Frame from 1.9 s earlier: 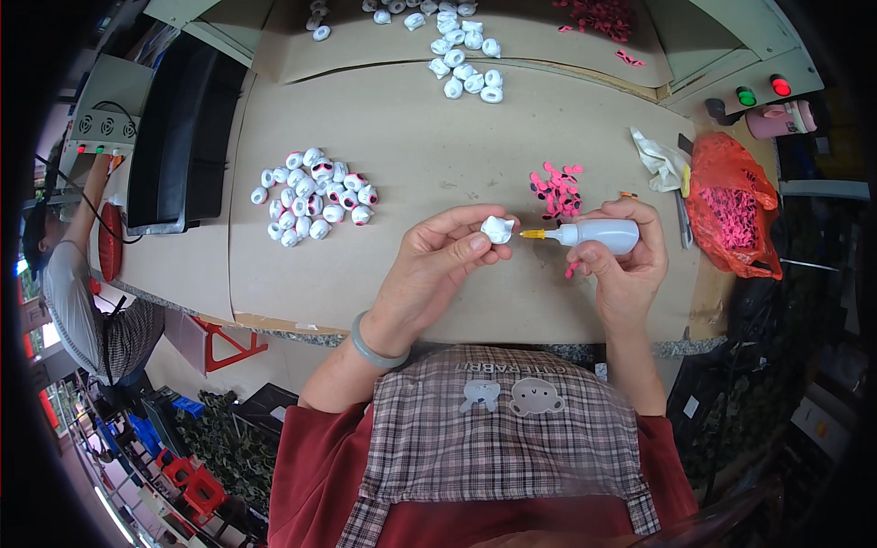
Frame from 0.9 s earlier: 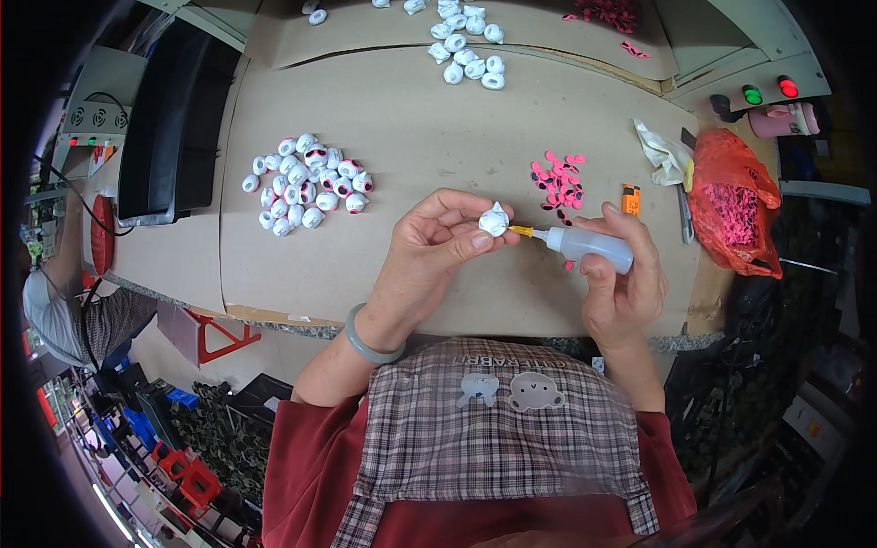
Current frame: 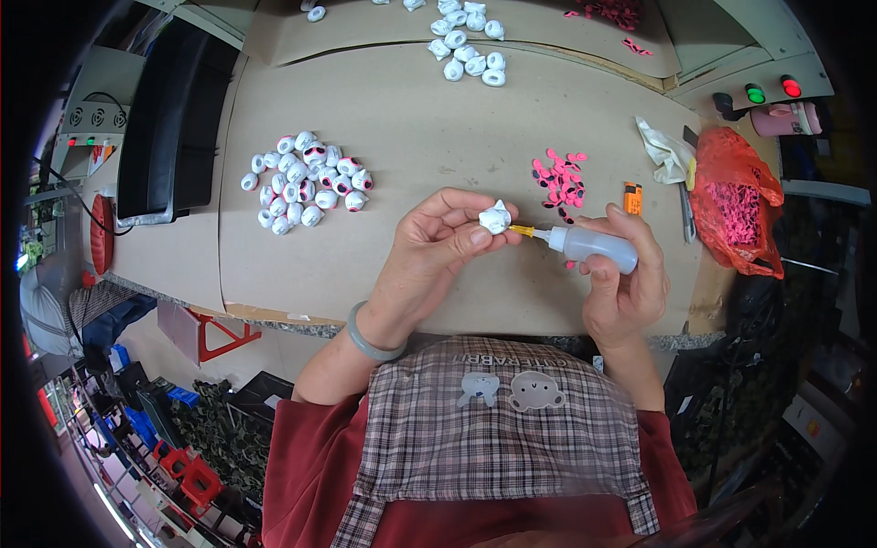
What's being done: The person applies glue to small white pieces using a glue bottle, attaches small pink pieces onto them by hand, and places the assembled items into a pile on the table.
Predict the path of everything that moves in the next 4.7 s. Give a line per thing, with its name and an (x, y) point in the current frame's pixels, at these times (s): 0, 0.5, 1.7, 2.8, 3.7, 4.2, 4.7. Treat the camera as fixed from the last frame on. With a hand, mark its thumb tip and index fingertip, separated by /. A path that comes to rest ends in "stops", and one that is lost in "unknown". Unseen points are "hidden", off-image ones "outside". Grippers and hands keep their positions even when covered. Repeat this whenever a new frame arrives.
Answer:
glue bottle with yellow nozzle: (589, 245) (582, 245) (592, 242) (708, 187) (577, 247) (579, 249) (693, 170)
white wiping cloth: (665, 152) (665, 152) (665, 152) (664, 151) (496, 229) (524, 235) (665, 129)
left hand: (488, 231)/(494, 202) (490, 232)/(495, 203) (475, 225)/(495, 200) (475, 233)/(488, 200) (497, 246)/(505, 210) (497, 254)/(509, 215) (487, 241)/(504, 209)
right hand: (580, 258)/(608, 210) (571, 258)/(599, 209) (581, 251)/(610, 207) (677, 173)/(693, 151) (542, 241)/(537, 223) (563, 248)/(556, 230) (687, 167)/(687, 142)

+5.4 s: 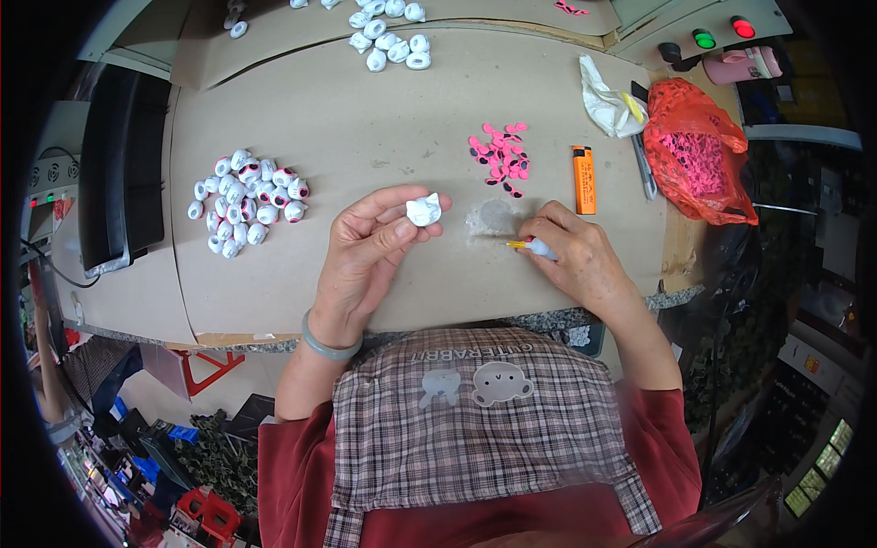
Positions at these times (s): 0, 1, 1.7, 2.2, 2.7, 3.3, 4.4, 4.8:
glue bottle with yellow nozzle: (540, 248) (530, 223) (520, 230) (513, 232) (529, 220) (516, 207) (495, 218) (506, 221)
small white piece: (423, 210) (460, 225) (458, 230) (451, 222) (470, 220) (454, 211) (428, 228) (426, 227)
small pink and black piece: hidden (467, 242) (464, 242) hidden hidden hidden (432, 237) (425, 232)
left hand: (411, 223)/(423, 188) (452, 240)/(457, 205) (459, 245)/(463, 211) (449, 235)/(453, 205) (462, 231)/(462, 208) (446, 226)/(450, 204) (416, 234)/(430, 211) (399, 227)/(426, 209)
right hand: (536, 247)/(535, 234) (481, 243)/(491, 228) (471, 239)/(489, 229) (461, 229)/(481, 218) (484, 220)/(498, 208) (474, 211)/(475, 190) (452, 228)/(447, 213) (464, 229)/(456, 220)

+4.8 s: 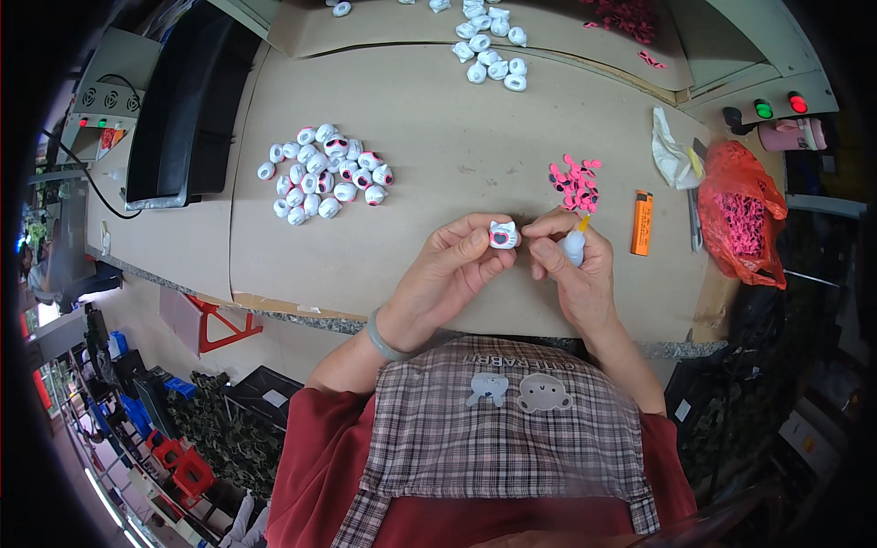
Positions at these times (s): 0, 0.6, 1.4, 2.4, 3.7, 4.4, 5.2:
glue bottle with yellow nozzle: (574, 244) (561, 245) (575, 241) (582, 232) (609, 243) stops
small white piece: (503, 234) (497, 234) (350, 196) (362, 204) stops
small white piece: (477, 73) (477, 73) (477, 73) (484, 92) (512, 224) stops
left hand: (478, 229)/(504, 218) (496, 249)/(497, 214) (353, 205)/(355, 183) (480, 100)/(485, 84) (510, 238)/(517, 205) (508, 238)/(512, 203) (503, 231)/(521, 204)
right hand: (536, 243)/(530, 234) (518, 248)/(522, 234) (537, 235)/(543, 233) (562, 242)/(564, 189) (613, 249)/(631, 204) (589, 256)/(617, 211) (596, 256)/(622, 211)

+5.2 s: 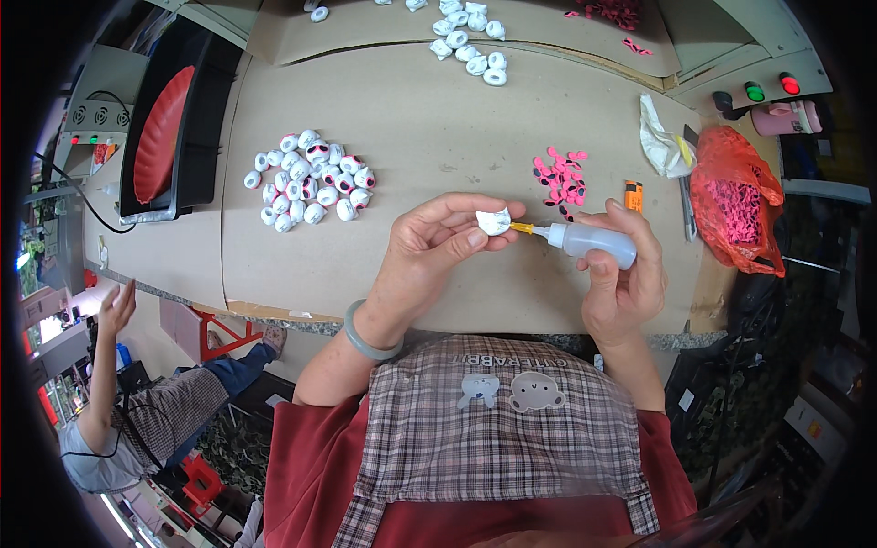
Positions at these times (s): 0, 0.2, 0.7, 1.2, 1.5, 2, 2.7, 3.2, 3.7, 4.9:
glue bottle with yellow nozzle: (589, 241) (587, 241) (586, 241) (591, 230) (629, 197) (593, 225) (579, 242) (569, 239) (560, 248) (564, 245)
small white piece: (493, 221) (493, 222) (487, 216) (492, 216) (475, 207) (457, 203) (503, 231) (506, 234) (505, 236) (514, 234)
small pink and black piece: hidden hidden hidden hidden (568, 213) (566, 212) (518, 243) (512, 244) stops
left hand: (486, 231)/(503, 203) (486, 232)/(503, 202) (481, 227)/(496, 196) (486, 227)/(501, 194) (465, 221)/(478, 189) (447, 217)/(458, 185) (495, 242)/(504, 212) (500, 247)/(509, 220) stops
right hand: (581, 252)/(608, 205) (581, 251)/(606, 204) (580, 249)/(607, 205) (599, 234)/(608, 193) (615, 203)/(631, 181) (578, 224)/(585, 212) (535, 252)/(534, 238) (523, 249)/(529, 243) (518, 244)/(532, 237) (520, 245)/(525, 225)

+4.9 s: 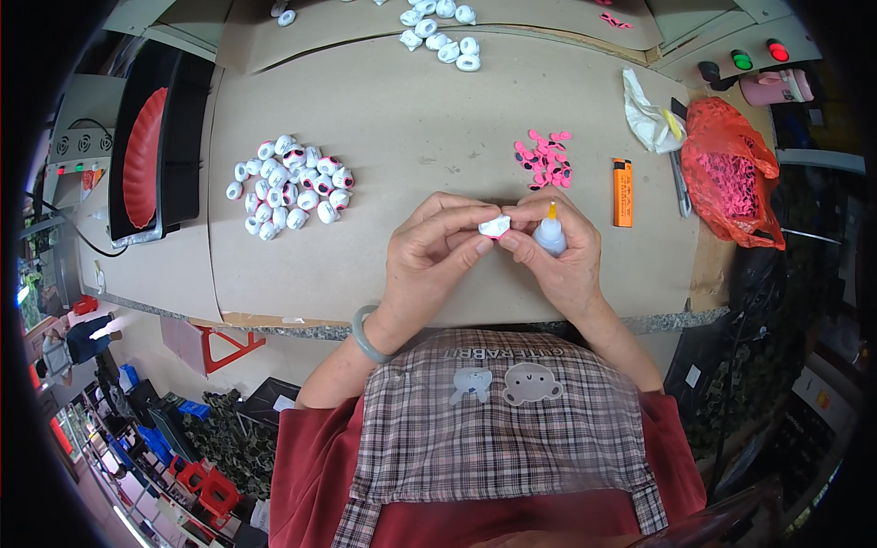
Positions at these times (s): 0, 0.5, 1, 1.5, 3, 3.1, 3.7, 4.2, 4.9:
glue bottle with yellow nozzle: (550, 233) (559, 238) (535, 207) (544, 215) (576, 207) (577, 207) (590, 202) (592, 229) (583, 231)
small white piece: (495, 226) (509, 235) (440, 210) hidden hidden hidden hidden hidden hidden
small white piece: (469, 62) (469, 62) (469, 62) (469, 62) (470, 196) (471, 199) (480, 213) (483, 217) hidden
left hand: (486, 243)/(494, 212) (497, 248)/(503, 225) (439, 223)/(444, 198) (278, 196)/(277, 170) (491, 214)/(494, 183) (490, 215)/(493, 183) (483, 229)/(487, 185) (481, 238)/(487, 195) unknown
right hand: (504, 237)/(506, 215) (516, 238)/(522, 229) (500, 208)/(496, 194) (511, 217)/(506, 205) (564, 214)/(562, 184) (566, 212)/(565, 181) (578, 208)/(597, 164) (599, 228)/(615, 171) (579, 235)/(603, 185)

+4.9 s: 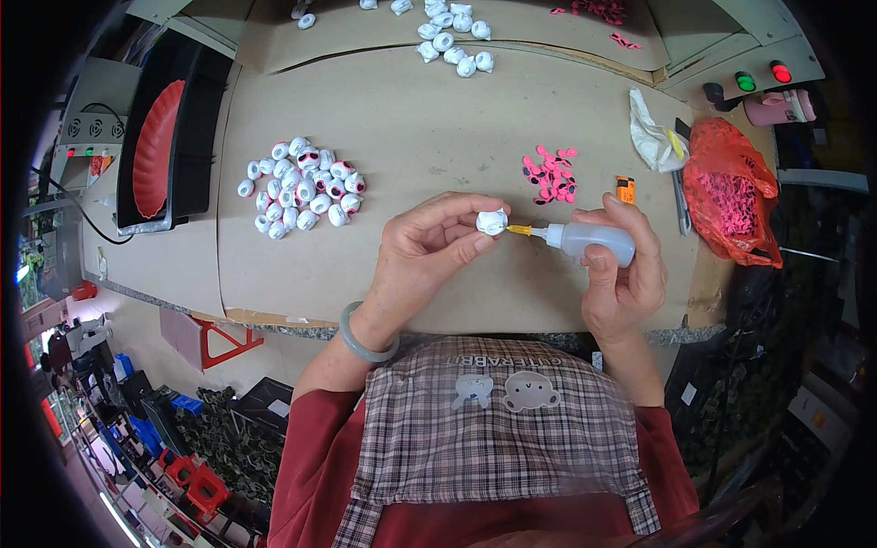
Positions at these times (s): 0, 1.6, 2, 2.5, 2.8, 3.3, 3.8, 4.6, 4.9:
glue bottle with yellow nozzle: (588, 241) (583, 241) (581, 241) (591, 236) (590, 239) (591, 238) (585, 237) (583, 203) (602, 199)
small white piece: hidden (493, 221) (490, 219) (494, 219) (494, 221) (491, 221) (474, 213) (448, 199) (439, 197)
right hand: (584, 245)/(608, 199) (588, 247)/(606, 195) (586, 247)/(603, 195) (592, 240)/(609, 195) (593, 243)/(609, 198) (593, 242)/(610, 198) (588, 238)/(602, 194) (566, 211)/(577, 175) (566, 210)/(575, 191)

